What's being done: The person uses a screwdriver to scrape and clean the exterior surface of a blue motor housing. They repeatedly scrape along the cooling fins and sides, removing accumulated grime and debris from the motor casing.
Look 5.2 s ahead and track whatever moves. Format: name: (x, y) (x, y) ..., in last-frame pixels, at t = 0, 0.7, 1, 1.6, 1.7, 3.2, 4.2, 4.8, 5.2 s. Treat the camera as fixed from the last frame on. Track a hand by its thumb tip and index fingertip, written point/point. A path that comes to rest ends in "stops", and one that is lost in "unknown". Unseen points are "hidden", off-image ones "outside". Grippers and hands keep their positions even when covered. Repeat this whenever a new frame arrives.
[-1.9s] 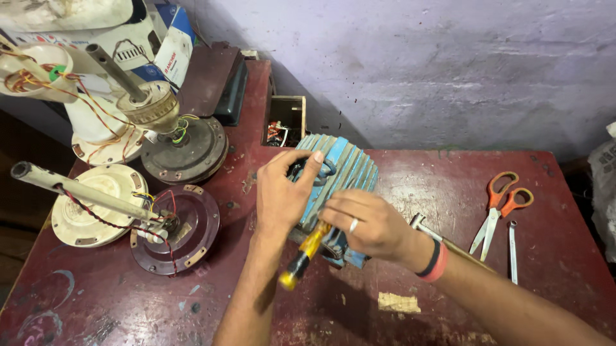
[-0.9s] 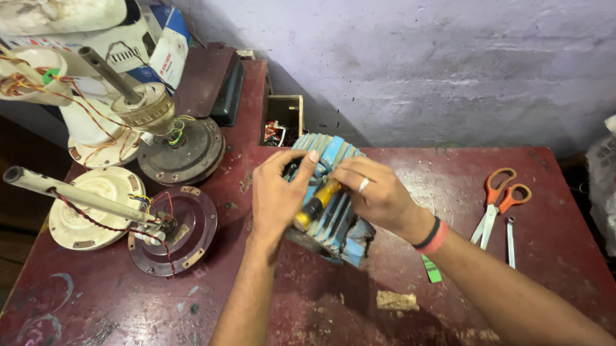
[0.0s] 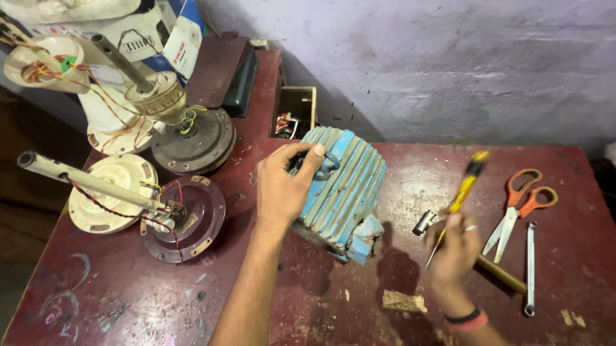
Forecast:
yellow and black screwdriver: (455, 205) (413, 239) (410, 236) (437, 207) (456, 191) (399, 131) (383, 121) (373, 131) (365, 151)
blue finned motor housing: (337, 192) (336, 177) (336, 177) (336, 193) (336, 194) (329, 201) stops
left hand: (320, 147)/(313, 147) (310, 152)/(311, 146) (304, 157)/(309, 148) (304, 171)/(317, 144) (303, 171)/(316, 145) (303, 166)/(310, 151) stops
right hand: (456, 215)/(443, 216) (406, 247)/(406, 247) (403, 243)/(403, 243) (432, 212)/(423, 217) (448, 199)/(435, 205) (361, 161)/(376, 147) (355, 160)/(363, 154) (345, 174)/(351, 165) (342, 181)/(349, 172)

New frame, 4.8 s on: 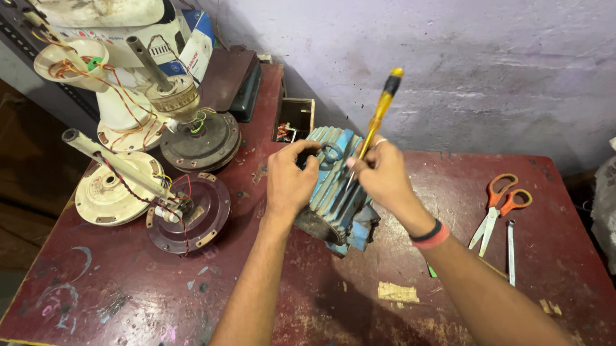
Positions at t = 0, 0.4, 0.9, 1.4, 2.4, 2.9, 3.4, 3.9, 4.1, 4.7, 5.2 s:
yellow and black screwdriver: (372, 130) (365, 147) (368, 138) (364, 139) (364, 143) (367, 135) (381, 135) (386, 135) (397, 148) (375, 146) (355, 151)
right hand: (346, 167)/(352, 160) (344, 174)/(350, 166) (345, 175)/(350, 166) (340, 178)/(347, 170) (341, 173)/(346, 166) (351, 171)/(352, 156) (355, 162)/(362, 155) (363, 161)/(363, 156) (368, 172)/(367, 166) (351, 178)/(353, 175) (342, 179)/(342, 177)

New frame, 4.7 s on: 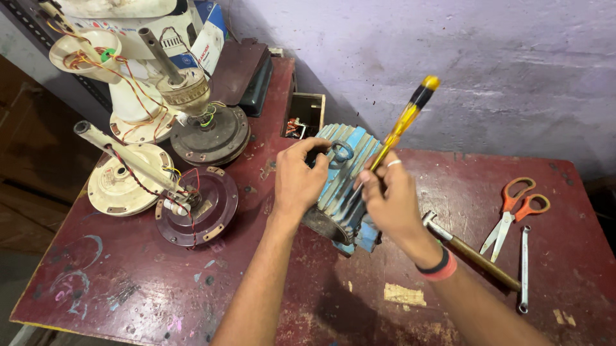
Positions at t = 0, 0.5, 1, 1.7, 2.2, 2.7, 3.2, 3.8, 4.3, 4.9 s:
yellow and black screwdriver: (389, 145) (367, 149) (364, 155) (404, 164) (384, 146) (368, 162) (432, 172) (395, 279) (400, 284) (396, 269)
right hand: (362, 177)/(364, 174) (353, 178)/(353, 175) (348, 183)/(349, 181) (373, 191)/(375, 188) (367, 174)/(367, 169) (356, 183)/(353, 176) (395, 188)/(394, 186) (367, 234)/(376, 236) (377, 236)/(382, 238) (378, 222)/(383, 228)

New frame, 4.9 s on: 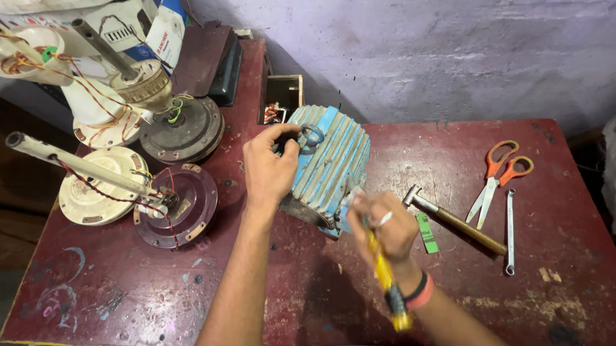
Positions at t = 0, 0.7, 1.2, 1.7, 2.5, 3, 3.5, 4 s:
yellow and black screwdriver: (374, 248) (377, 224) (364, 259) (426, 251) (421, 265) (422, 273) (361, 235) (347, 241)
left hand: (292, 138)/(298, 125) (292, 139)/(298, 127) (292, 138)/(298, 125) (296, 140)/(301, 125) (300, 135)/(319, 109) (311, 121)/(312, 108) (322, 112)/(323, 111) (320, 110)/(322, 106)
right hand: (353, 203)/(358, 208) (343, 196)/(347, 202) (334, 204)/(342, 211) (374, 226)/(375, 222) (397, 228)/(393, 224) (398, 239)/(401, 227) (353, 189)/(348, 182) (339, 195)/(347, 187)

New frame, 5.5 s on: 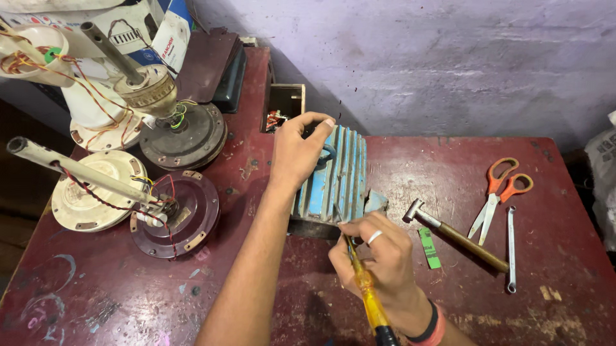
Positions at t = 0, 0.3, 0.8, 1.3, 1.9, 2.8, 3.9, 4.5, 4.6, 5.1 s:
yellow and black screwdriver: (362, 277) (365, 245) (359, 268) (374, 242) (373, 234) (367, 251) (366, 232) (365, 267) (370, 268) (353, 266)
right hand: (344, 243)/(350, 234) (342, 211)/(349, 211) (339, 212)/(345, 218) (351, 208)/(353, 209) (354, 200)/(358, 206) (347, 208)/(350, 218) (348, 202)/(353, 199) (344, 246)/(346, 227) (349, 242)/(349, 227) (341, 246)/(339, 234)

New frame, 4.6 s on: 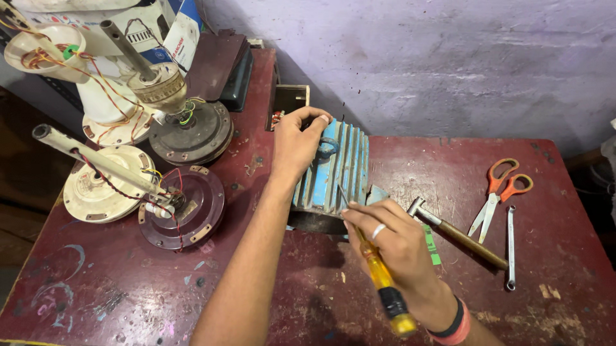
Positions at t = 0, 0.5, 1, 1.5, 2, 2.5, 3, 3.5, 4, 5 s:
yellow and black screwdriver: (368, 251) (352, 250) (345, 255) (358, 274) (347, 262) (368, 270) (348, 274) (350, 282) (342, 289) (334, 269)
right hand: (348, 226)/(349, 211) (341, 231)/(339, 219) (331, 240)/(341, 229) (332, 237)/(341, 229) (328, 238)/(338, 234) (339, 232)/(344, 232) (333, 240)/(344, 246) (335, 248)/(344, 251) (333, 247)/(346, 256) (329, 226)/(340, 229)

